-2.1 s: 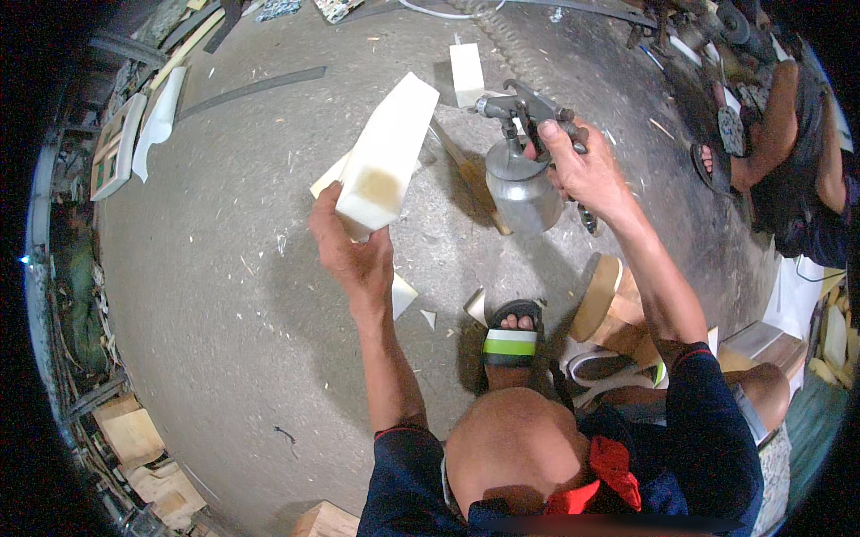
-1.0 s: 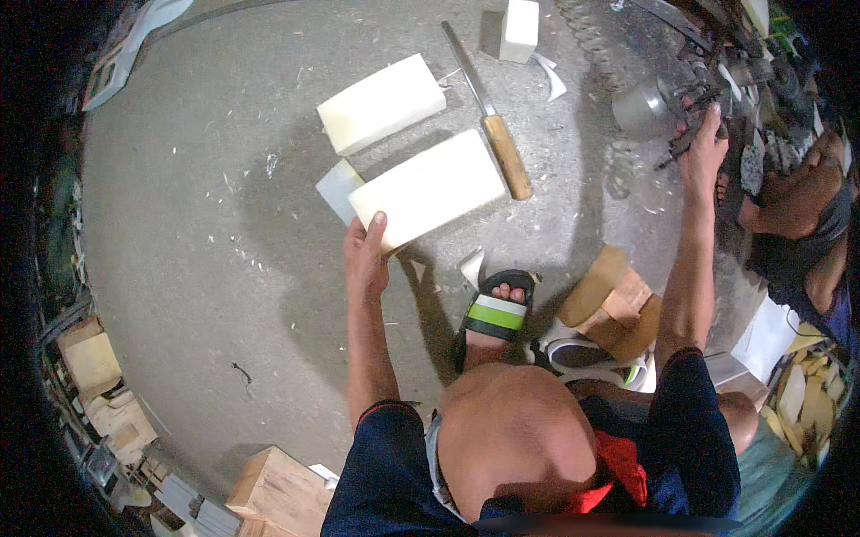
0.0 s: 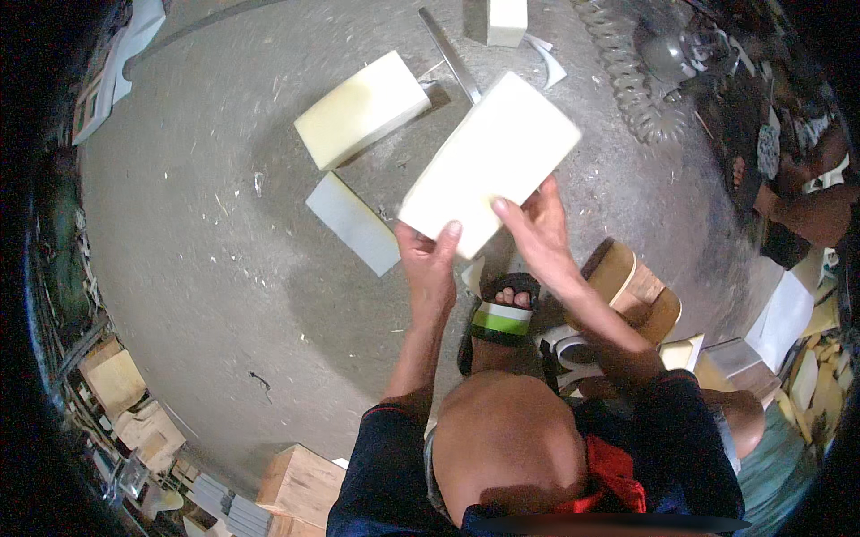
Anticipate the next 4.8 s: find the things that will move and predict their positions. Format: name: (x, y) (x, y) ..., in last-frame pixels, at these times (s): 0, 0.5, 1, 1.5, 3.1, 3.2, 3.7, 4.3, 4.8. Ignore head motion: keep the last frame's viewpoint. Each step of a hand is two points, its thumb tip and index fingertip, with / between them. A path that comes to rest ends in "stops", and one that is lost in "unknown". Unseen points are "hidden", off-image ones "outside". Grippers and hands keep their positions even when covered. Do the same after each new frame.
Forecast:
cream foam block: (490, 161) (533, 155) (555, 161) (576, 159) (579, 156) (575, 159) (573, 161) (567, 149) (572, 134)
cream foam block: (361, 109) (375, 121) (435, 151) (456, 152) (455, 155) (460, 157) (463, 157) (461, 138) (471, 125)
left hand: (441, 221)/(416, 205) (383, 115)/(340, 96) (428, 131)/(381, 100) (457, 135)/(410, 91) (452, 137)/(405, 102) (466, 142)/(407, 104) (468, 142)/(414, 100) (463, 108)/(419, 98) (480, 129)/(435, 98)
right hand: (504, 202)/(526, 161) (558, 173)/(569, 144) (593, 174)/(606, 139) (622, 176)/(632, 138) (624, 173)/(628, 137) (622, 175)/(629, 137) (620, 178)/(627, 136) (611, 153)/(616, 113) (606, 135)/(603, 103)

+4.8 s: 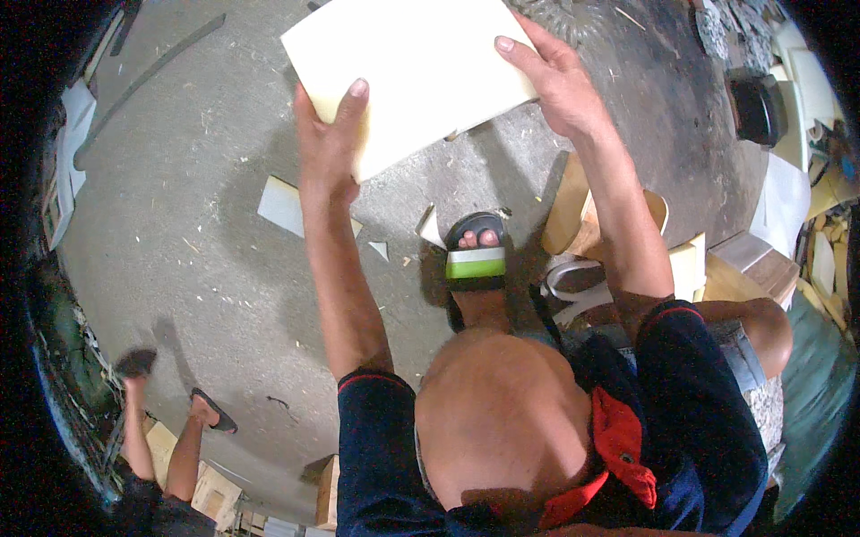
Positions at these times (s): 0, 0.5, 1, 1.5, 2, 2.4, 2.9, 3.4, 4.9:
cream foam block: (468, 54) (476, 52) (471, 54) (470, 54) (468, 37) (506, 37) (519, 56) (683, 220) (627, 216)
cream foam block: (370, 83) (372, 81) (374, 83) (373, 81) (364, 77) (382, 63) (393, 78) (620, 190) (587, 203)
left hand: (365, 80)/(327, 72) (361, 75)/(339, 72) (360, 72)/(337, 77) (362, 72)/(337, 76) (367, 84)/(329, 73) (406, 116)/(336, 68) (370, 69)/(333, 70) (619, 176)/(598, 141) (540, 239)/(541, 222)
right hand: (498, 39)/(492, 15) (506, 25)/(493, 4) (502, 28)/(495, 5) (500, 28)/(492, 4) (512, 46)/(516, 10) (541, 27)/outside (535, 54)/(531, 24) (711, 201)/(714, 196) (637, 228)/(655, 223)

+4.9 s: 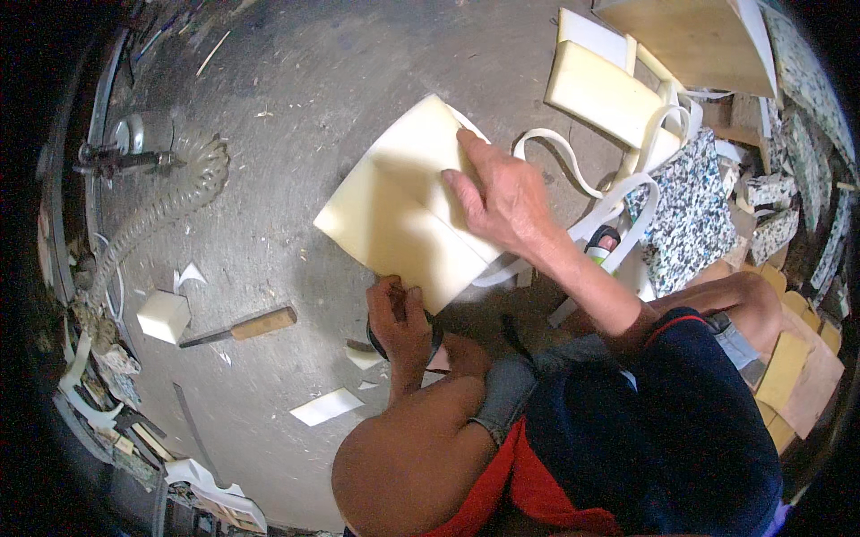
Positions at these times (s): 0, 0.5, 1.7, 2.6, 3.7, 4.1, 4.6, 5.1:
cream foam block: (390, 235) (386, 229) (391, 217) (395, 222) (402, 235) (400, 241) (406, 231) (400, 224)
curved wooden frame: hidden (409, 207) (415, 211) (424, 207) (424, 199) (420, 202) (428, 200) (427, 195)
left hand: (411, 290)/(397, 278) (420, 288)/(404, 272) (434, 290)/(407, 261) (431, 278)/(392, 240) (403, 117)/(393, 125) (400, 116)/(393, 131) (416, 112)/(405, 120) (312, 225)/(334, 234)
right hand: (451, 182)/(468, 136) (436, 185)/(466, 137) (450, 288)/(415, 260) (474, 285)/(441, 269) (419, 183)/(412, 132) (421, 169)/(413, 131) (468, 123)/(470, 127) (449, 117)/(460, 121)

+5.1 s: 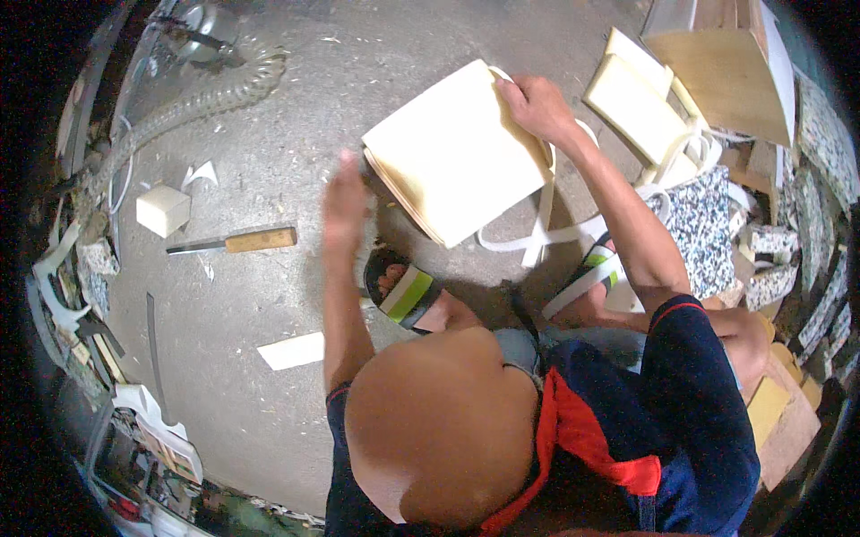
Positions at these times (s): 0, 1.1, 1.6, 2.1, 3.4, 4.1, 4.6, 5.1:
cream foam block: (490, 132) (477, 79) (493, 84) (486, 81) (487, 72) (495, 66) (499, 69) (469, 84)
cream foam block: (427, 172) (397, 131) (397, 132) (407, 124) (414, 105) (422, 99) (421, 110) (405, 127)
curved wooden frame: (457, 156) (434, 80) (440, 88) (438, 73) (456, 62) (457, 53) (451, 57) (422, 83)
left hand: (346, 146)/(360, 167) (415, 150)/(351, 117) (397, 147)/(349, 119) (442, 153)/(361, 90) (444, 125)/(450, 71) (454, 127)/(451, 69) (449, 140)/(403, 81) (436, 150)/(411, 110)
right hand: (499, 85)/(505, 95) (429, 150)/(392, 96) (435, 149)/(433, 70) (482, 123)/(480, 75) (514, 96)/(512, 59) (523, 92)/(515, 45) (526, 99)/(515, 46) (493, 121)/(471, 77)

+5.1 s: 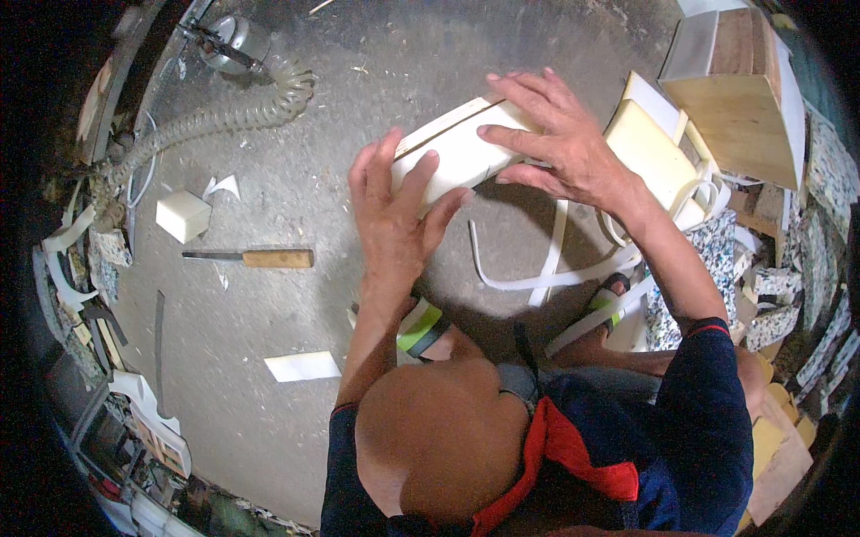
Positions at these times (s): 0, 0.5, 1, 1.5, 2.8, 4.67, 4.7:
cream foam block: (490, 134) (489, 145) (491, 131) (511, 123) (464, 87) (480, 51) (480, 50)
cream foam block: (427, 172) (436, 172) (430, 158) (441, 162) (390, 125) (387, 72) (386, 71)
curved wooden frame: (446, 128) (450, 133) (446, 119) (464, 110) (428, 108) (432, 87) (432, 86)
left hand: (455, 195)/(435, 157) (450, 179)/(435, 163) (433, 154)/(402, 133) (453, 188)/(425, 140) (365, 130)/(339, 108) (293, 85)/(331, 54) (294, 85)/(332, 54)
right hand: (511, 172)/(493, 128) (493, 164)/(490, 138) (486, 151)/(483, 107) (539, 143)/(527, 85) (508, 75)/(515, 52) (353, 71)/(364, 54) (354, 68)/(368, 53)

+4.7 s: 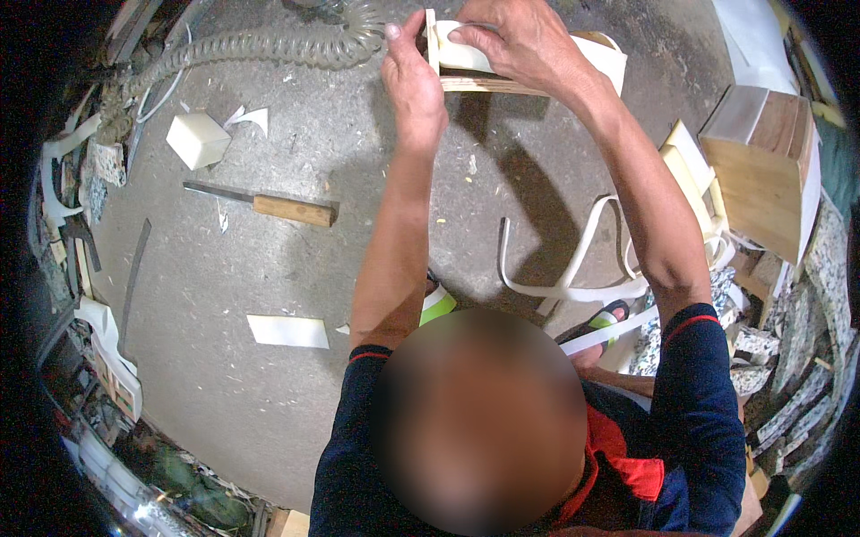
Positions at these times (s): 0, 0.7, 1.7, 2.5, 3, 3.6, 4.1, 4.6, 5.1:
cream foam block: (567, 60) (576, 68) (535, 103) (534, 126) (531, 124) (532, 134) (528, 150) (530, 174) (533, 180)
cream foam block: (470, 48) (470, 61) (461, 104) (460, 126) (464, 126) (462, 137) (449, 136) (436, 173) (439, 178)
curved wooden frame: (511, 78) (516, 80) (499, 111) (496, 128) (495, 125) (491, 134) (479, 138) (480, 154) (487, 156)
long white foam strips: (562, 289) (562, 289) (562, 289) (563, 292) (558, 295) (564, 285) (568, 268) (696, 276) (709, 278)
left hand: (383, 28)/(423, 13) (385, 32)/(423, 18) (400, 112)/(413, 90) (530, 229)/(537, 180) (439, 103)/(426, 115) (431, 130)/(433, 119) (406, 160)/(395, 124) (407, 213)/(376, 174) (399, 209)/(385, 175)
right hand: (460, 33)/(476, 25) (453, 60)/(459, 28) (570, 173)/(583, 150) (564, 288)/(572, 264) (548, 308)/(559, 285) (560, 284)/(573, 266) (566, 262)/(577, 250) (700, 287)/(706, 256) (593, 174)/(586, 143)

